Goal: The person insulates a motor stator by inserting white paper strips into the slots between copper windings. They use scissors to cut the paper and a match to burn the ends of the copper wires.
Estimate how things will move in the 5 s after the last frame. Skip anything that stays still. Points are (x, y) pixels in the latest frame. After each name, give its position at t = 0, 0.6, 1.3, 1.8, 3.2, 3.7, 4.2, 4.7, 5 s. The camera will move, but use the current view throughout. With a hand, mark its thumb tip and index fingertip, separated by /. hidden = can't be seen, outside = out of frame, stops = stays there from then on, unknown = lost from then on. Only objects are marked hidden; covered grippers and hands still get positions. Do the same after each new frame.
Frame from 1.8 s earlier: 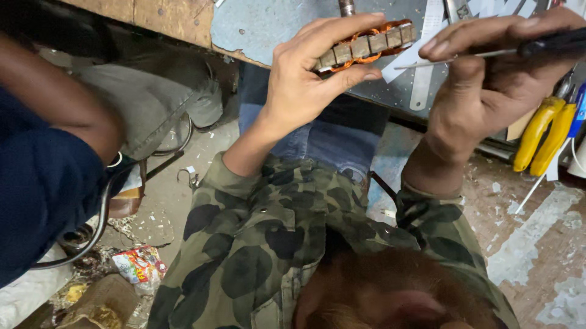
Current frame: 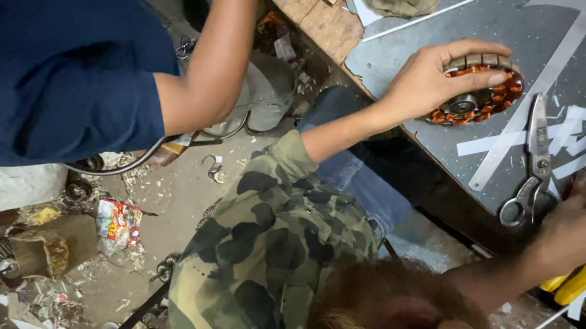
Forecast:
motor stator with copper windings: (472, 89) (449, 86) (449, 86) (449, 86) (449, 86) (449, 86) (449, 86) (461, 124) (452, 124)
large metal scissors: (537, 166) (556, 180) (526, 233) (418, 189) (455, 179) (531, 149) (537, 149) stops
long white paper strip: (499, 142) (482, 136) (484, 130) (477, 150) (494, 132) stops
small white paper piece: hidden hidden hidden hidden (435, 140) (443, 160) (509, 176) (476, 144) (459, 145)
left hand: (506, 81)/(516, 51) (425, 156)/(458, 143) (450, 136)/(460, 121) (435, 148)/(440, 132) (433, 145)/(446, 122) (434, 157)/(447, 149) (466, 92)/(482, 45) (445, 144)/(476, 107) (438, 145)/(466, 110)

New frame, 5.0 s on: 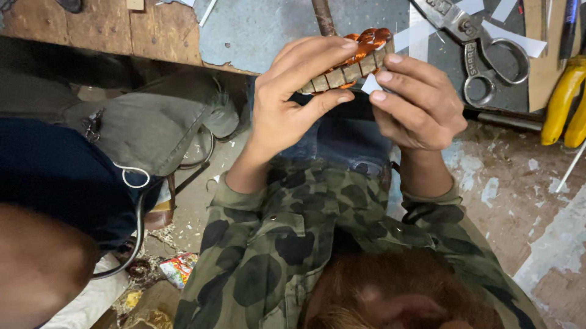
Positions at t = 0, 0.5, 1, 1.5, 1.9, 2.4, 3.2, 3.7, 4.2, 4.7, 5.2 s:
motor stator with copper windings: (353, 66) (346, 71) (350, 73) (356, 73) (343, 86) (340, 91) (336, 48) (332, 44) (332, 51) (320, 49) (325, 49)
black-handled screwdriver: (544, 14) hidden hidden hidden hidden hidden outside (584, 4) (479, 15) (453, 37) (492, 1)
small white paper piece: (372, 85) (368, 86) (368, 89) (375, 86) (361, 102) (354, 98) hidden hidden hidden hidden hidden
left hand: (349, 99)/(348, 50) (352, 95)/(354, 60) (353, 96)/(357, 57) (354, 104)/(355, 55) (362, 122)/(341, 62) (361, 127)/(342, 86) (353, 71)/(334, 19) (347, 68)/(328, 20) (348, 74)/(330, 24) (345, 64)/(327, 28) (343, 62)/(326, 27)
right hand: (368, 86)/(378, 92) (367, 93)/(366, 93) (364, 96)/(359, 93) (367, 92)/(366, 86) (357, 111)/(368, 58) (350, 114)/(361, 73) (556, 31)/(564, 17) (515, 33)/outside (400, 39)/outside (359, 45)/(407, 28) (431, 16)/outside

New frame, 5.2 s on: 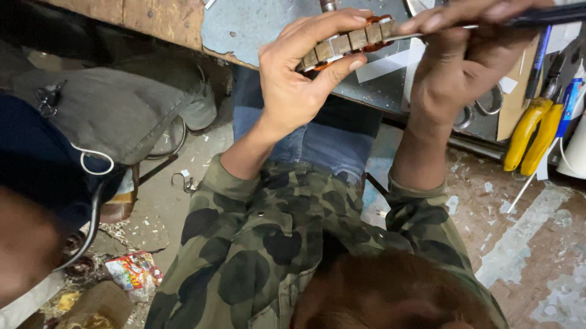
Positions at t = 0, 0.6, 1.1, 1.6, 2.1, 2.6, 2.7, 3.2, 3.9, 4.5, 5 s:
motor stator with copper windings: (348, 43) (352, 21) (310, 63) stops
large metal scissors: (481, 101) (481, 101) (481, 101) (517, 77) (379, 147) (367, 130) (366, 130) (369, 134) (450, 43) (455, 41) (460, 47)
black-handled screwdriver: (504, 22) (455, 22) (479, 30) (504, 39) (531, 49) stops
long white paper strip: (385, 66) (385, 66) (385, 66) (419, 72) (418, 77) (395, 83) hidden hidden hidden (430, 37) (430, 37)
small white paper piece: hidden hidden hidden hidden hidden (365, 85) (363, 85) (364, 87) (392, 112) (382, 98) (419, 94)
left hand: (363, 59)/(355, 20) (357, 28)/outside (351, 73)/(353, 53) (354, 99)/(368, 92) (379, 91)/(384, 68) (365, 91)/(362, 63) (366, 91)/(364, 66) (365, 93)/(360, 56) (379, 112)/(389, 100) (370, 99)/(380, 80) (336, 38)/outside
right hand: (454, 25)/(489, 8) (461, 12)/(490, 5) (486, 97)/(502, 76) (498, 110)/(541, 68) (360, 184)/(386, 139) (346, 170)/(369, 123) (346, 168)/(366, 127) (346, 173)/(369, 121) (414, 93)/(465, 29) (467, 84)/(474, 48) (426, 98)/(436, 91)

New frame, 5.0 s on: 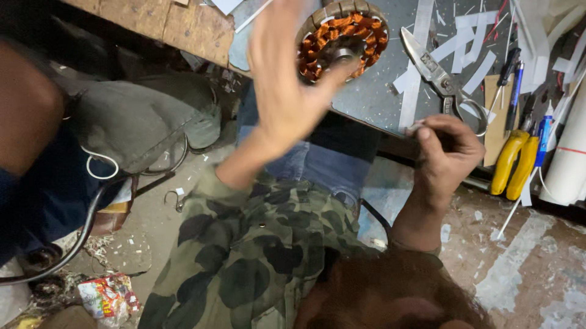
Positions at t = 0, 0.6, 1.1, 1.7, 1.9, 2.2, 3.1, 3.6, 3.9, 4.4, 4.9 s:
motor stator with copper windings: (342, 42) (354, 86) (357, 96) (356, 98) (357, 98) (358, 98) (363, 96) (347, 112) stops
small white paper piece: (415, 126) (397, 120) (380, 115) (375, 115) (373, 115) (375, 113) (379, 107) (358, 137) (358, 138) hidden hidden
left hand: (349, 70)/(309, 19) (354, 110)/(359, 69) (355, 121)/(359, 81) (359, 121)/(368, 91) (360, 119)/(367, 92) (360, 118)/(367, 90) (358, 132)/(367, 92) (361, 147)/(350, 108) (357, 154)/(349, 117) stops
right hand: (421, 130)/(429, 124) (401, 118)/(413, 125) (370, 119)/(379, 123) (371, 121)/(374, 123) (372, 120)/(370, 123) (372, 116)/(370, 117) (376, 122)/(371, 111) (357, 144)/(367, 105) stops

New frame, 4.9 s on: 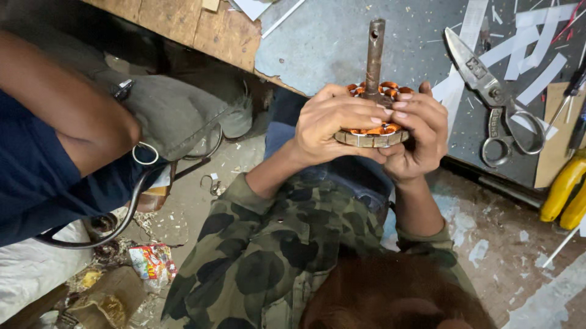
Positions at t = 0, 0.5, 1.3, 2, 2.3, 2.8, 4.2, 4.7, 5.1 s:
motor stator with copper windings: (372, 117) (380, 124) (393, 66) (359, 75) (359, 75) (359, 75) (359, 75) (359, 75) (369, 53)
large metal scissors: (494, 93) (494, 93) (501, 98) (436, 186) (394, 176) (397, 157) (494, 75) stops
long white paper strip: (476, 66) (476, 66) (476, 66) (416, 99) (451, 125) (474, 67) stops
small white paper piece: hidden hidden hidden hidden hidden (405, 126) (422, 152) (426, 132) (435, 122)
left hand: (381, 159)/(373, 123) (356, 169)/(361, 121) (402, 89)/(406, 78) (386, 131)/(401, 118) (397, 129)/(402, 112) (402, 134)/(405, 106) (404, 162)/(413, 150) (403, 139)/(406, 118) (370, 88)/(375, 62)
right hand: (381, 148)/(399, 112) (380, 161)/(394, 122) (503, 151)/(514, 113) (395, 202)/(420, 184) (370, 209)/(389, 168) (364, 190)/(396, 156) (426, 150)/(428, 146) (445, 131)/(443, 136) (447, 117)/(448, 114)

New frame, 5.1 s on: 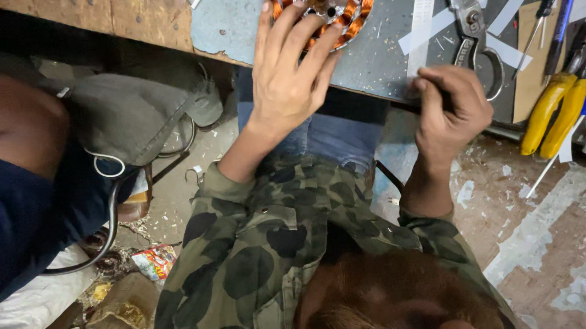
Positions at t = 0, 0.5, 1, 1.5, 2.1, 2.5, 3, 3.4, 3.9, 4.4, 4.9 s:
motor stator with copper windings: (325, 13) (313, 12) (312, 8) outside outside outside (318, 17) stops
large metal scissors: (472, 22) (472, 22) (472, 22) (472, 22) (472, 22) (472, 22) (472, 22) (476, 26) (533, 20) (507, 160) (470, 122)
long white paper strip: (430, 29) (430, 29) (430, 29) (430, 29) (430, 29) (430, 29) (430, 29) (430, 29) (421, 57) (386, 132) (408, 72)
small white paper piece: (412, 85) (356, 27) (353, 29) hidden hidden hidden hidden hidden hidden hidden hidden
left hand: (335, 56)/(336, 23) (339, 49)/(345, 3) (337, 49)/(344, 7) (342, 48)/(346, 5) (350, 48)/(351, 6) (351, 49)/(351, 8) (382, 79)/(394, 38) (392, 99)/(405, 43) (381, 96)/(398, 62) (392, 125)/(413, 108) (382, 109)/(400, 78)
right hand: (424, 78)/(426, 74) (371, 32)/(369, 15) (366, 38)/(366, 26) (361, 36)/(364, 20) (369, 39)/(367, 32) (375, 58)/(364, 35) (485, 89)/(490, 60) (468, 90)/(488, 52) (507, 103)/(546, 59) (467, 147)/(512, 127) (428, 144)/(463, 123)

